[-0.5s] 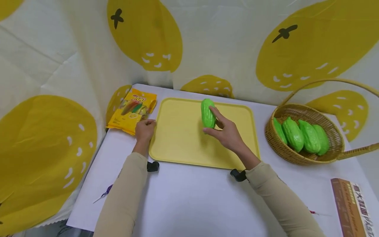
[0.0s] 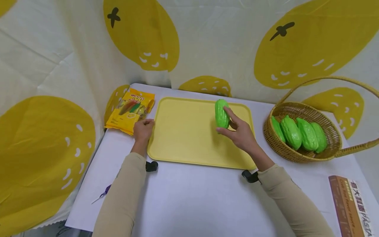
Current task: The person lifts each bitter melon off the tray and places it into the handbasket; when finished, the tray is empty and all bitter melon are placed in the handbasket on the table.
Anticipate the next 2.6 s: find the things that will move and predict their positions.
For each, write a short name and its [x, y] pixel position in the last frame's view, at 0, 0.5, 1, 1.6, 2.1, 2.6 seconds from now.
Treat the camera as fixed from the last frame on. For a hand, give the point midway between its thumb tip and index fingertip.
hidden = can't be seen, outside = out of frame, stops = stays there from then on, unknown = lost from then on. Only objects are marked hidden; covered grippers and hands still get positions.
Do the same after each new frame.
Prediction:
green bitter melon: [221, 114] [239, 113] [257, 114] [274, 116] [286, 119] [283, 120]
right hand: [225, 118] [243, 117] [261, 117] [278, 119] [289, 121] [288, 122]

